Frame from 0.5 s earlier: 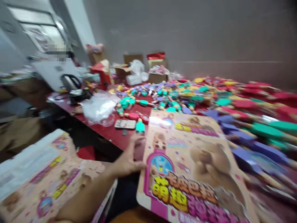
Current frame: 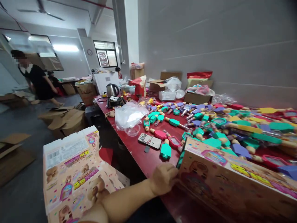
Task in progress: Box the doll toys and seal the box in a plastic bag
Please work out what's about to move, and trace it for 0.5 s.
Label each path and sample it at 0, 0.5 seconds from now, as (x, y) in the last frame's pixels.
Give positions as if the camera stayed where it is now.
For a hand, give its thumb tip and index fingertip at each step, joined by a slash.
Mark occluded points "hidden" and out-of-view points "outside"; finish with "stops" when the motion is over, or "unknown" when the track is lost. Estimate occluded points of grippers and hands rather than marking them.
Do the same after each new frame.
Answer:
printed doll box filled with toys: (234, 183) (247, 188)
left hand: (181, 181)/(176, 176) (177, 176)/(180, 172)

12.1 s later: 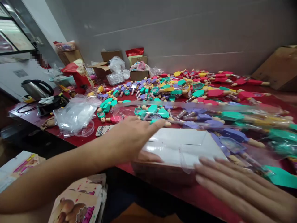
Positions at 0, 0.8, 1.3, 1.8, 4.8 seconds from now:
clear plastic bag: (200, 130) (182, 133) (171, 138) (160, 143) (186, 145)
left hand: (161, 163)/(161, 130) (116, 110)/(123, 112) (88, 111)/(99, 102) (123, 115)/(123, 104) (144, 178)/(148, 170)

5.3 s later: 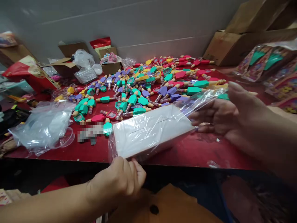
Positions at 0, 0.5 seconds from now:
left hand: (132, 164)/(134, 163) (129, 153)/(130, 157)

